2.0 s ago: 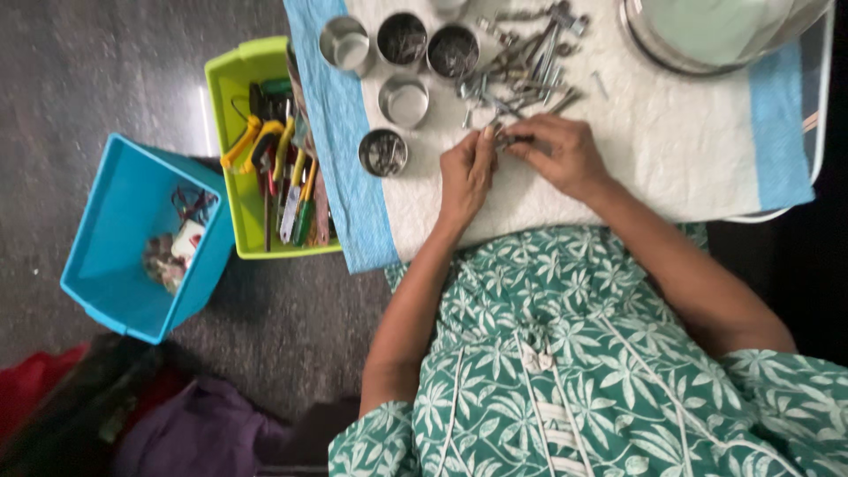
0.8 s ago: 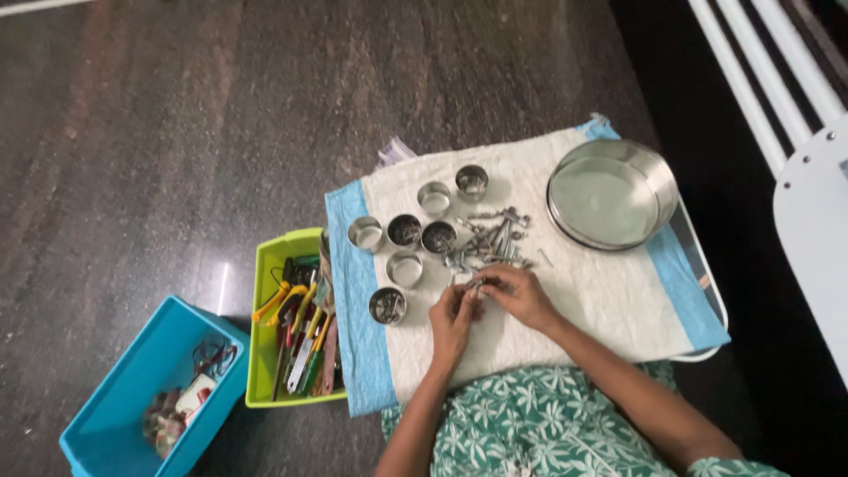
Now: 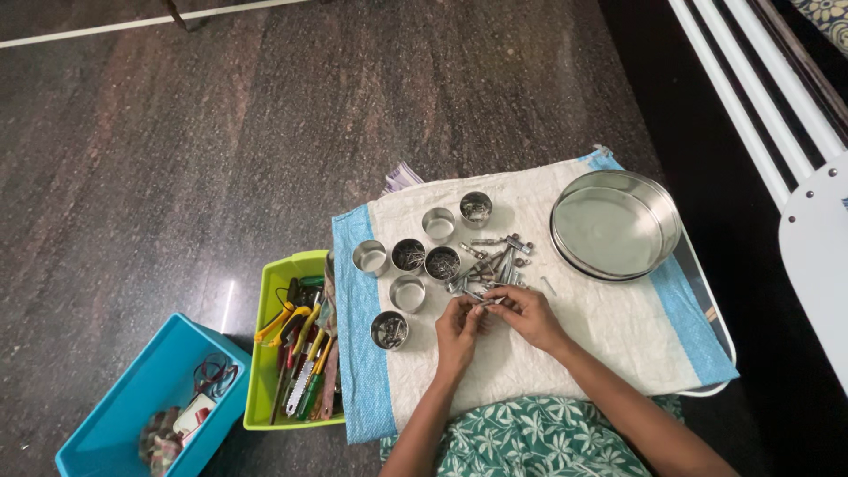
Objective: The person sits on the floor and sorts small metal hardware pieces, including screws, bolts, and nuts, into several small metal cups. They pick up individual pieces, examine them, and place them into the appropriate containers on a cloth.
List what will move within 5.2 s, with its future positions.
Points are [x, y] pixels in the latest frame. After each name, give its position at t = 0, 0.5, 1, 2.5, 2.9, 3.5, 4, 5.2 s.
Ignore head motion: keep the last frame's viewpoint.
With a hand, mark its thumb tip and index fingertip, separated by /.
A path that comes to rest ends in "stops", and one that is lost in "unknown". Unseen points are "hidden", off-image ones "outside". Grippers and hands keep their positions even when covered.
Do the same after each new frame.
short steel bolt: [485, 303] [484, 305] [478, 302] [479, 305] [480, 304] [483, 301] [474, 302] [464, 306]
right hand: [493, 308]/[488, 296] [493, 312]/[489, 298] [493, 299]/[490, 291] [492, 308]/[490, 300] [487, 309]/[489, 297] [490, 306]/[490, 295] [488, 307]/[486, 293] [511, 290]/[510, 280]

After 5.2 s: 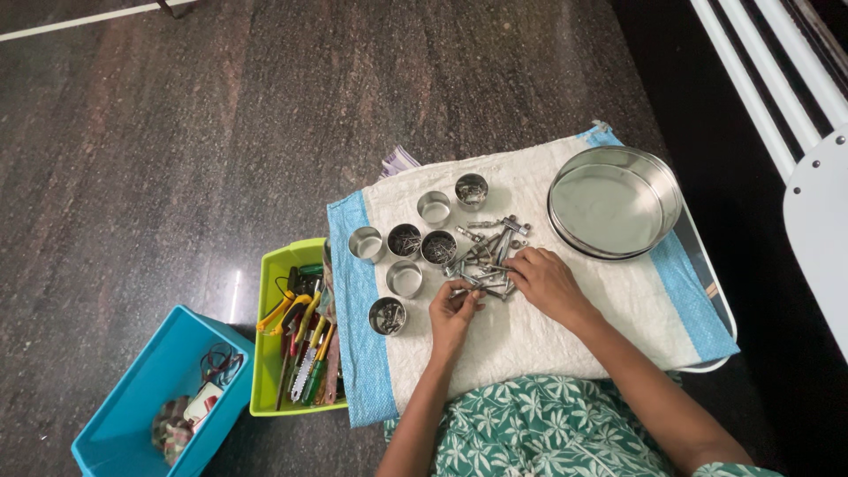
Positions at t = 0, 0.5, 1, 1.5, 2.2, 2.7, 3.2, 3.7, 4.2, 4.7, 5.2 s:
short steel bolt: [464, 293] [464, 294] [462, 294] [459, 294] [462, 292] [461, 292] [461, 295] [465, 300] [466, 299] [468, 301] [486, 298]
right hand: [510, 275]/[508, 265] [509, 273]/[510, 265] [500, 272]/[494, 253] [503, 271]/[503, 265] [499, 289]/[495, 278] [494, 302]/[494, 288] [492, 310]/[484, 292] [538, 266]/[537, 258] [536, 263]/[534, 254] [534, 246]/[533, 241] [501, 300]/[494, 289]

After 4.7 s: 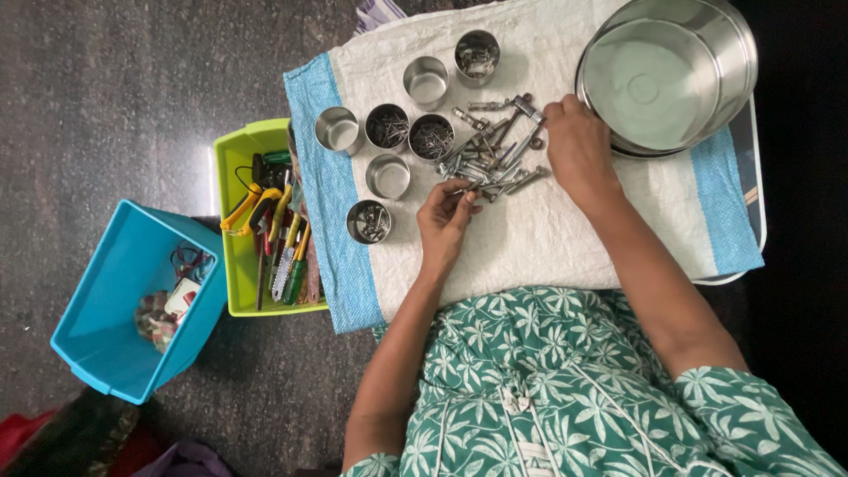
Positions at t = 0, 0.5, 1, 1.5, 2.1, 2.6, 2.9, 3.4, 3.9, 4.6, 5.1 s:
short steel bolt: [462, 191] [484, 189] [467, 194] [441, 194] [434, 195] [440, 192] [441, 192] [437, 192] [446, 191] [442, 190] [448, 195]
small steel nut: hidden [495, 184] [484, 203] [473, 221] stops
long steel bolt: [527, 179] [527, 179] [527, 179] [527, 179] hidden hidden hidden hidden hidden hidden [509, 200]
left hand: [471, 195]/[469, 184] [478, 197]/[479, 184] [476, 194]/[477, 183] [453, 191]/[450, 183] [443, 195]/[439, 186] [451, 195]/[448, 186] [449, 194]/[447, 185] [446, 193]/[443, 183] [455, 195]/[450, 183] [452, 190]/[446, 183] [459, 194]/[454, 186]
right hand: [549, 123]/[548, 116] [502, 192]/[495, 178] [558, 150]/[554, 139] [540, 191]/[541, 181] [503, 201]/[509, 189] [511, 174]/[509, 166] [515, 174]/[514, 166] [517, 180]/[511, 173] [496, 186]/[500, 174] [515, 171]/[517, 165] [524, 201]/[520, 193]

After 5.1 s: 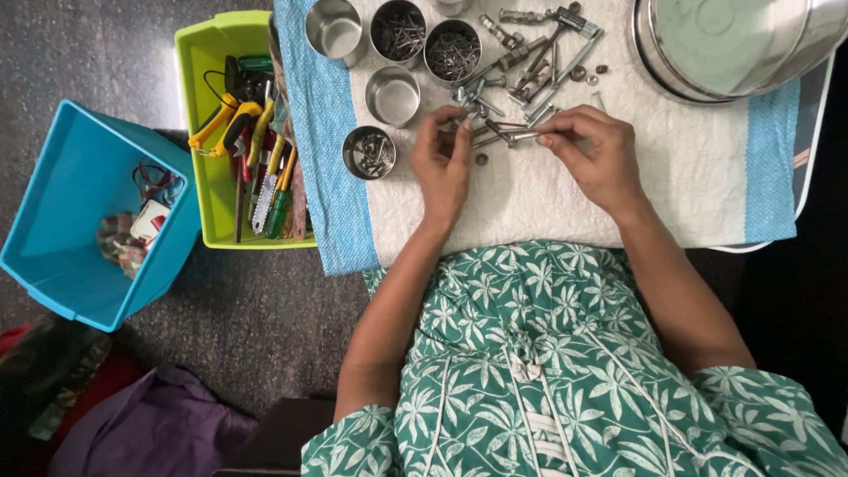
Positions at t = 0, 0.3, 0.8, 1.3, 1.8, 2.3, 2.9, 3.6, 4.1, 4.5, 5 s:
short steel bolt: [454, 122] [481, 129] [469, 119] [498, 123] [482, 128] [480, 125] [506, 122] [509, 122] [510, 126] stops
small steel nut: [481, 159] [487, 151] [497, 137] [507, 123] hidden hidden hidden hidden hidden hidden hidden
long steel bolt: [527, 135] [517, 127] [564, 126] [564, 126] [564, 126] [564, 126] hidden hidden hidden hidden hidden
dark hex nut: [602, 69] [602, 69] [602, 69] [602, 69] [602, 69] [604, 71] [522, 116] [521, 118] hidden hidden hidden
left hand: [469, 122]/[463, 112] [496, 134]/[491, 114] [473, 124]/[471, 110] [492, 132]/[490, 118] [489, 131]/[488, 118] [489, 130]/[487, 119] [500, 134]/[496, 127] [498, 136]/[497, 130] [496, 136]/[497, 131] stops
right hand: [545, 137]/[542, 126] [535, 131]/[534, 120] [496, 165]/[493, 150] [510, 129]/[503, 111] [532, 116]/[530, 102] [600, 79]/[601, 68] [529, 122]/[526, 99] [523, 125]/[519, 107] [524, 115]/[519, 127] [552, 111]/[522, 125] [549, 117]/[517, 127]

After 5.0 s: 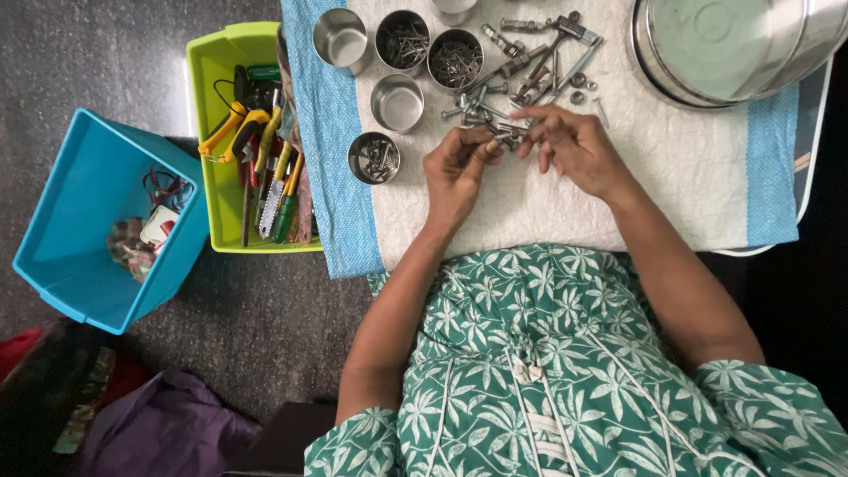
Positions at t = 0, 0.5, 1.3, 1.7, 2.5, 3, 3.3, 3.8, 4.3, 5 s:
short steel bolt: [504, 135] [492, 133] [485, 123] [487, 125] [483, 125] [489, 122] [488, 119] [488, 116] [467, 117] [470, 115]
left hand: [491, 143]/[492, 136] [483, 139]/[483, 138] [476, 127]/[476, 123] [476, 127]/[476, 126] [477, 126]/[477, 125] [487, 125]/[491, 119] [482, 119]/[490, 125] [483, 123]/[488, 124] [474, 118]/[476, 113] [476, 122]/[478, 111]
right hand: [547, 123]/[516, 133] [510, 127]/[512, 126] [511, 111]/[502, 116] [507, 114]/[498, 127] [503, 135]/[496, 110] [508, 131]/[504, 110] [514, 132]/[499, 109] [499, 132]/[508, 121] [530, 119]/[527, 103] [546, 109]/[536, 97]

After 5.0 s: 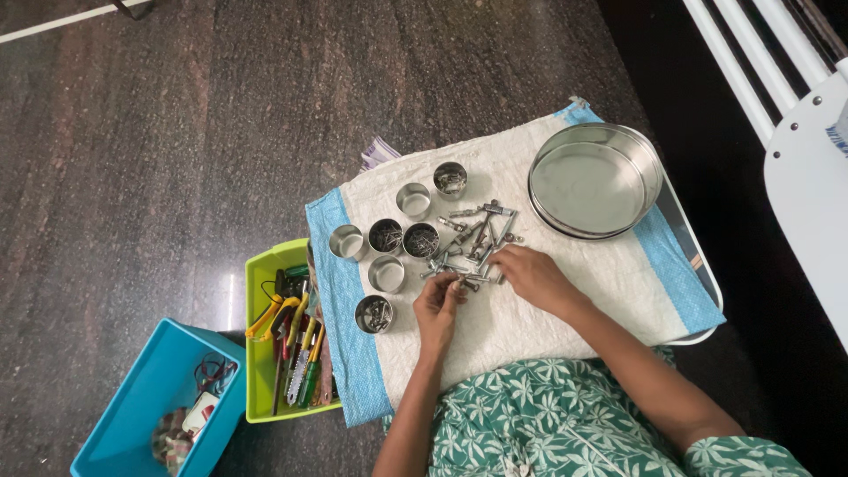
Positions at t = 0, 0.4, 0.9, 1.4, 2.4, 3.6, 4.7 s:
right hand: [500, 267]/[492, 261] [505, 264]/[500, 259] [480, 268]/[479, 256] [467, 271]/[467, 262] [467, 279]/[464, 272] stops

